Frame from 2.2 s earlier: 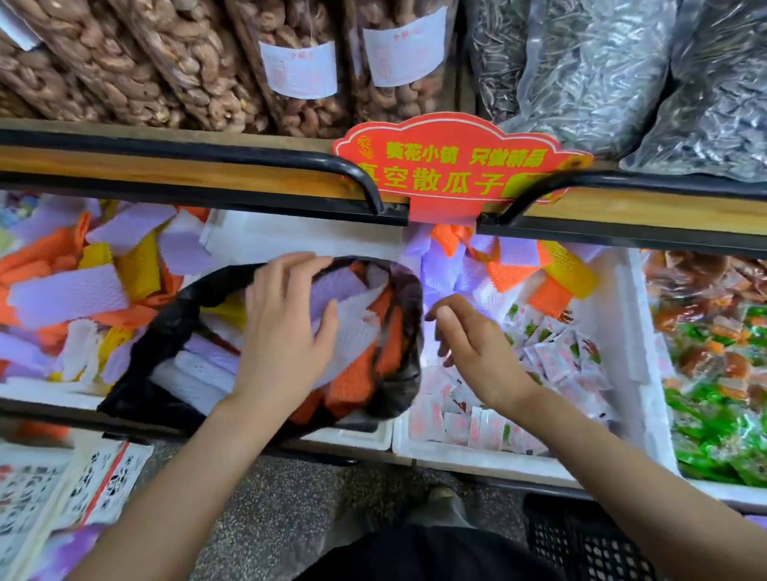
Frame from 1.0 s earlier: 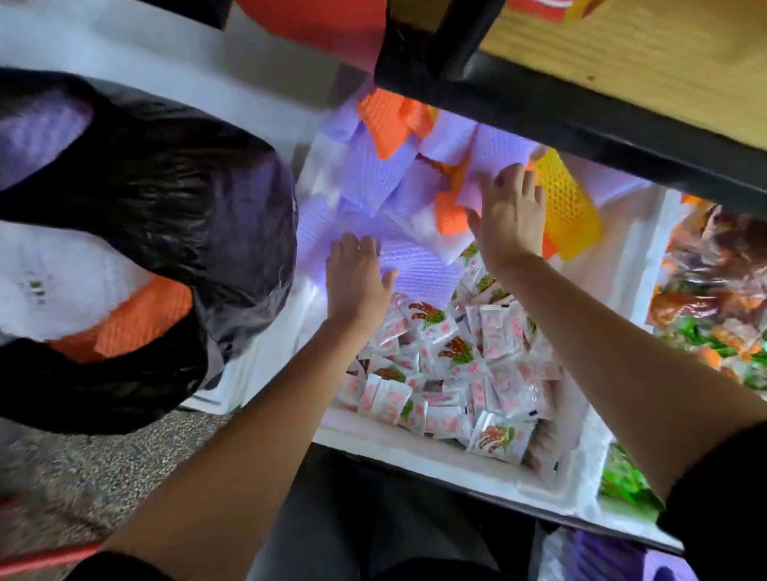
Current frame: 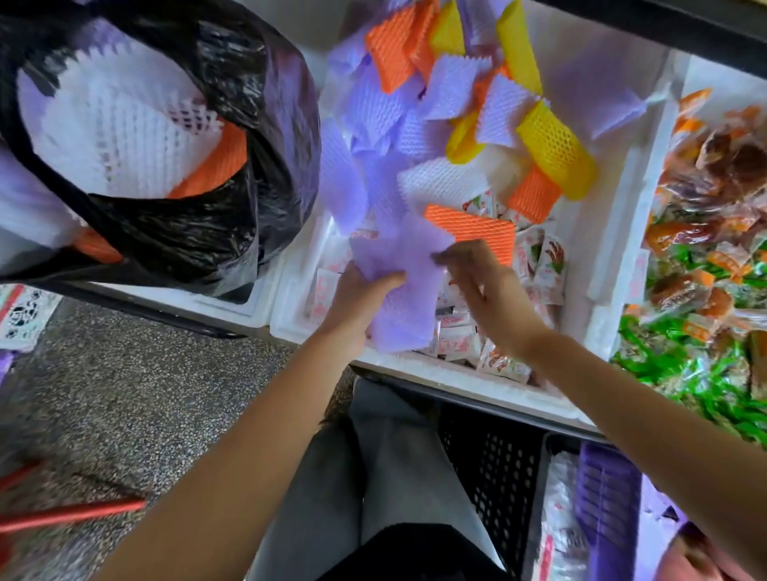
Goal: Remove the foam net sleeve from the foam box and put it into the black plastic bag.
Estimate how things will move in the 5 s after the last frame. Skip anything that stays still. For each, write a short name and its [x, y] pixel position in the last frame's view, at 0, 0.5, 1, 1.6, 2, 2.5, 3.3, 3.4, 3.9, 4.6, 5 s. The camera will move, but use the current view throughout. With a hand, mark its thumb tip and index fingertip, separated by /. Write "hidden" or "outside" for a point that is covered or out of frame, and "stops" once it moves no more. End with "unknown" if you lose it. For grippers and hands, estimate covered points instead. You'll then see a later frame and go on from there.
purple foam net sleeve: [374, 261] [343, 257] [344, 263] [351, 266] [337, 273] [320, 279] hidden hidden hidden hidden hidden
purple foam net sleeve: [410, 285] [387, 270] [378, 311] [384, 302] hidden hidden hidden hidden hidden hidden hidden
orange foam net sleeve: [473, 230] [469, 202] [381, 270] [384, 258] [351, 237] [325, 243] [307, 255] [302, 257] [336, 232] [404, 87] hidden
white foam net sleeve: [441, 186] [441, 186] [441, 186] [423, 249] [379, 301] [366, 299] [304, 296] [301, 297] [337, 280] [445, 204] outside
purple foam net sleeve: [386, 186] [386, 186] [386, 186] [386, 186] [397, 196] [419, 204] [367, 295] [365, 295] [369, 262] hidden hidden
purple foam net sleeve: [342, 177] [342, 177] [342, 177] [342, 177] [342, 177] [342, 177] [342, 177] [342, 177] [402, 246] outside hidden
left hand: [408, 274]/[395, 264] [368, 261]/[350, 259] [386, 268]/[362, 264] [387, 248]/[366, 256] [383, 282]/[350, 282] [361, 276]/[341, 283] [345, 297]/[323, 285] [342, 298]/[321, 287] [387, 268]/[351, 260] [363, 196]/outside unknown
right hand: [450, 268]/[439, 253] [449, 225]/[464, 201] [436, 235]/[430, 192] [430, 222]/[428, 211] [426, 225]/[426, 200] [437, 219]/[445, 204] [348, 204]/[369, 170] [341, 197]/[359, 174] [410, 276]/[419, 238] [316, 241]/[458, 148] unknown

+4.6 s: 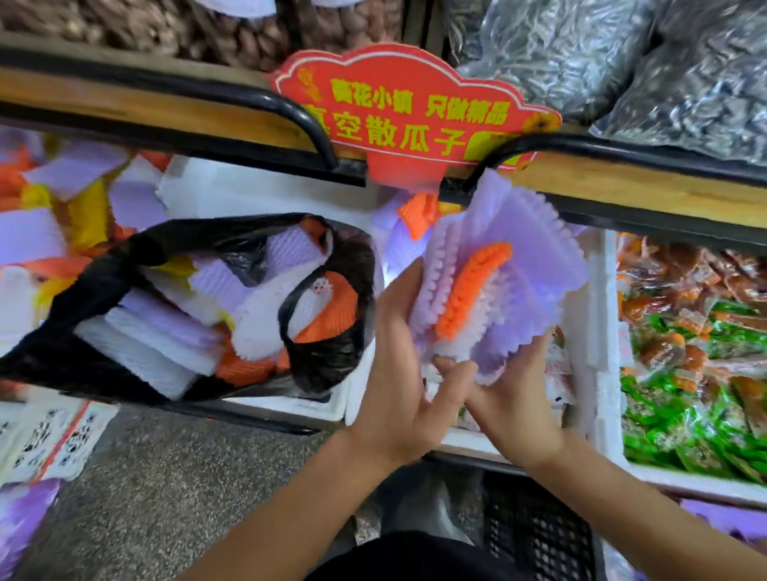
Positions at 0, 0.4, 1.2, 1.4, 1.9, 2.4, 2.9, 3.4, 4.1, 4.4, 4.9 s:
black plastic bag: [210, 305] [210, 305] [210, 305] [210, 305] [293, 301] [244, 299] [306, 301] stops
orange foam net sleeve: [470, 287] [73, 271] [164, 311] [172, 323] [91, 326] [119, 304] hidden hidden hidden hidden hidden
white foam net sleeve: [477, 317] [116, 307] [183, 307] [192, 316] [142, 338] hidden hidden hidden hidden hidden hidden
purple foam net sleeve: [527, 258] [84, 218] [170, 282] [176, 290] [93, 291] [91, 263] hidden hidden hidden hidden hidden
wide yellow foam net sleeve: [537, 258] [537, 258] [537, 258] [537, 258] [537, 258] [537, 258] [537, 258] [537, 258] [529, 247] [528, 254] [478, 298]
orange foam net sleeve: [528, 289] [528, 289] [528, 289] [528, 289] [528, 289] [528, 289] [528, 289] [528, 289] [528, 277] [523, 284] [463, 329]
small yellow foam net sleeve: [470, 259] [470, 259] [470, 259] [470, 259] [470, 259] [470, 259] [470, 259] [470, 259] [482, 266] [482, 290] [467, 294]
left hand: [468, 341]/[444, 262] [120, 327]/[4, 299] [93, 355]/[85, 327] [42, 327]/[46, 332] outside outside [69, 267]/[71, 237] [457, 315]/[456, 296] [479, 273]/[475, 270] [481, 315]/[473, 292] [494, 336]/[483, 322]
right hand: [434, 359]/[490, 298] [103, 359]/[169, 249] [210, 332]/[215, 284] [218, 338]/[217, 288] [150, 317]/[154, 260] [160, 298]/[133, 265] [264, 316]/[268, 304] [529, 316]/[536, 290] [517, 281]/[537, 254] [511, 289]/[525, 275] [480, 321]/[485, 307]

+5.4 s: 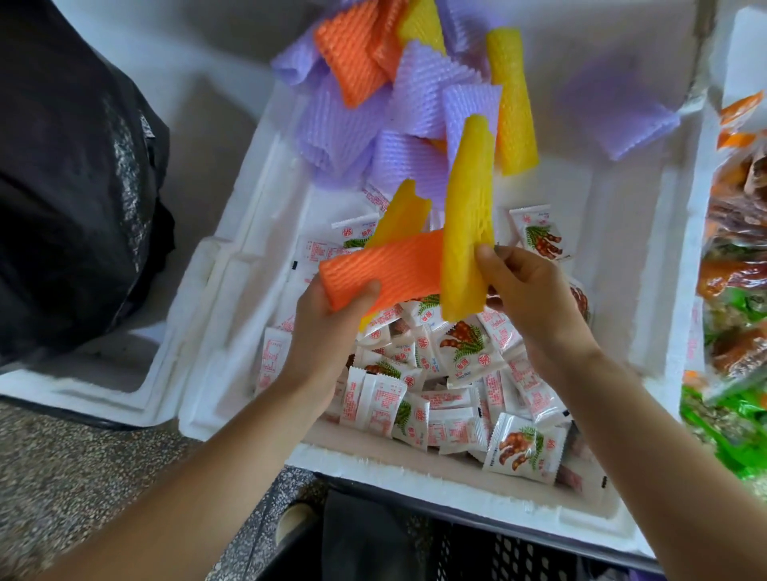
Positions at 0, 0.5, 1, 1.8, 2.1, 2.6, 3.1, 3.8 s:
wide yellow foam net sleeve: [467, 218] [443, 240] [498, 200] [353, 231] [376, 208] [356, 212] [379, 202] [401, 184]
orange foam net sleeve: [383, 271] [408, 333] [441, 254] [372, 328] [403, 335] [387, 331] [421, 321] [432, 310]
small yellow foam net sleeve: [398, 222] [401, 219] [365, 272] [320, 173] hidden hidden hidden hidden
purple foam net sleeve: [467, 114] [467, 114] [467, 114] [475, 142] [437, 232] [423, 233] [438, 218] [436, 203]
long yellow foam net sleeve: [512, 102] [512, 102] [512, 102] [512, 102] [512, 102] [508, 105] [480, 195] [478, 197]
left hand: [377, 278]/[369, 255] [413, 291]/[415, 272] [365, 268]/[377, 257] [371, 242]/[358, 234] [439, 243]/[426, 227] [410, 251]/[396, 235] [453, 242]/[435, 219] [462, 235]/[439, 224]
right hand: [483, 243]/[470, 267] [445, 270]/[425, 273] [483, 242]/[470, 256] [468, 178]/[474, 199] [445, 257]/[437, 263] [486, 167]/[529, 135] [468, 271]/[482, 205] [601, 167]/[616, 128]

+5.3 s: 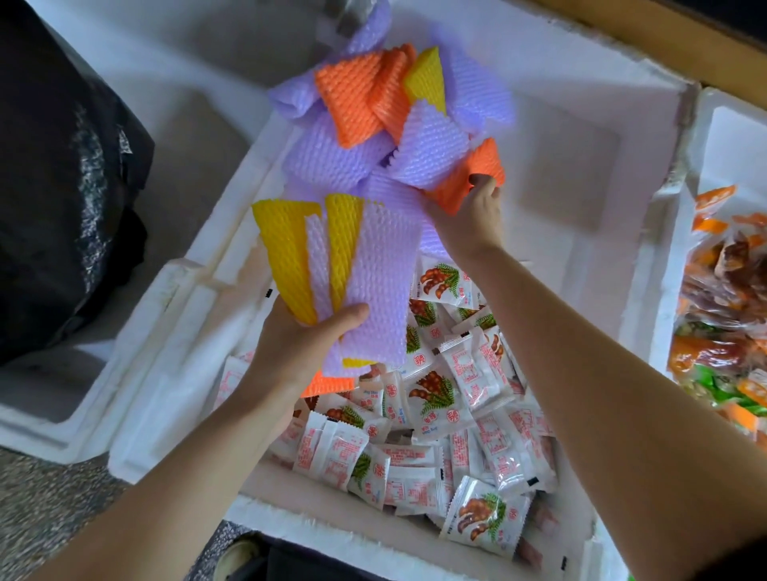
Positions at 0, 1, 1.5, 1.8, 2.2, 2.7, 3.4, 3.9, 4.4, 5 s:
black plastic bag: [66, 192] [66, 192] [66, 192] [66, 192] [66, 192] [66, 192] outside [29, 170] [12, 165] [12, 165]
wide yellow foam net sleeve: [285, 254] [216, 149] hidden hidden hidden hidden outside outside outside outside
purple foam net sleeve: [318, 264] [302, 205] hidden hidden hidden hidden outside hidden hidden hidden
purple foam net sleeve: [383, 281] [424, 144] hidden hidden hidden hidden outside outside hidden hidden
orange foam net sleeve: [470, 174] [439, 231] hidden hidden hidden outside outside hidden hidden hidden
purple foam net sleeve: hidden hidden [317, 435] [317, 435] [317, 435] [317, 435] [317, 435] [317, 435] [317, 435] [329, 399]
left hand: [372, 307]/[339, 283] [355, 291]/[256, 173] unknown
right hand: [425, 196]/[466, 184] [324, 381]/[386, 210] unknown

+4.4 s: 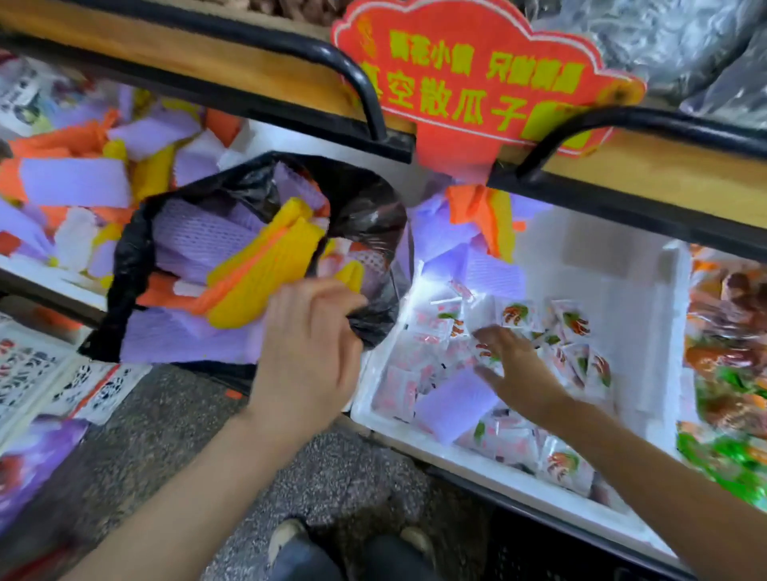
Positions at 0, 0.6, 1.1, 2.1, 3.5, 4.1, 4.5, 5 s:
purple foam net sleeve: [457, 404] [460, 383] [435, 324] [429, 309] [409, 318] [437, 313] [440, 299] [207, 198]
purple foam net sleeve: [494, 276] [494, 276] [475, 270] [450, 312] [421, 335] [450, 328] [453, 319] hidden
yellow and orange foam net sleeves: [495, 223] [495, 223] [495, 223] [490, 213] [451, 330] [471, 325] [457, 271] [237, 147]
orange foam net sleeve: [465, 204] [465, 204] [465, 204] [465, 204] [470, 207] [506, 333] [513, 318] [385, 208]
left hand: [361, 326]/[372, 303] [455, 375]/[441, 360] [432, 321]/[422, 317] [446, 311]/[435, 302] [443, 333]/[430, 321] [474, 314]/[446, 310] [506, 323]/[458, 297] [305, 269]/[241, 209]
right hand: [474, 370]/[469, 335] [484, 365]/[480, 335] [487, 287]/[489, 265] [477, 241]/[505, 219] [465, 238]/[467, 201] [478, 319]/[481, 299] [490, 340]/[502, 291] [312, 295]/[383, 186]

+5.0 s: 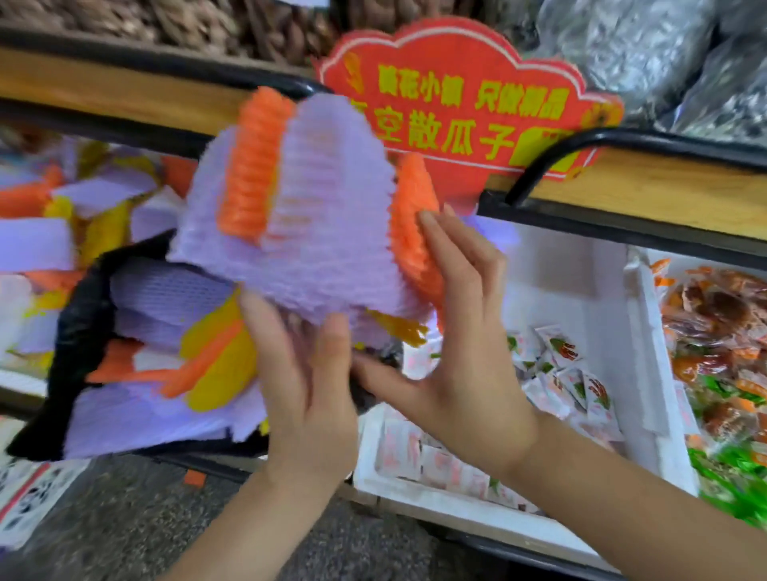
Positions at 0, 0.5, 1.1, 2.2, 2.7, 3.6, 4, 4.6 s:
black plastic bag: [168, 353] [168, 353] [294, 338] [305, 314] [198, 323] stops
purple foam net sleeve: [210, 228] [10, 206] [105, 322] [129, 273] [128, 279] hidden hidden hidden
yellow and orange foam net sleeves: [255, 162] [32, 166] [96, 289] [93, 233] [147, 236] hidden hidden hidden
orange foam net sleeve: [416, 228] [155, 141] [179, 234] [217, 214] [215, 211] hidden hidden hidden
purple foam net sleeve: [435, 277] [435, 277] [435, 277] [435, 277] [435, 277] [438, 290] [442, 291] [431, 330]
purple foam net sleeve: hidden hidden hidden hidden hidden [461, 256] [486, 290] [478, 300]
left hand: [324, 305]/[242, 244] [55, 271]/[70, 243] [108, 390]/[76, 393] [24, 290]/[14, 268] [364, 326]/[367, 305] [440, 331]/[416, 303] [434, 318]/[430, 310] [437, 337]/[432, 331]
right hand: [329, 337]/[405, 207] [158, 268]/[153, 131] [195, 325]/[185, 229] [212, 270]/[193, 215] [459, 323]/[455, 310] [490, 290]/[491, 277] [494, 310]/[497, 294] [505, 374]/[492, 333]

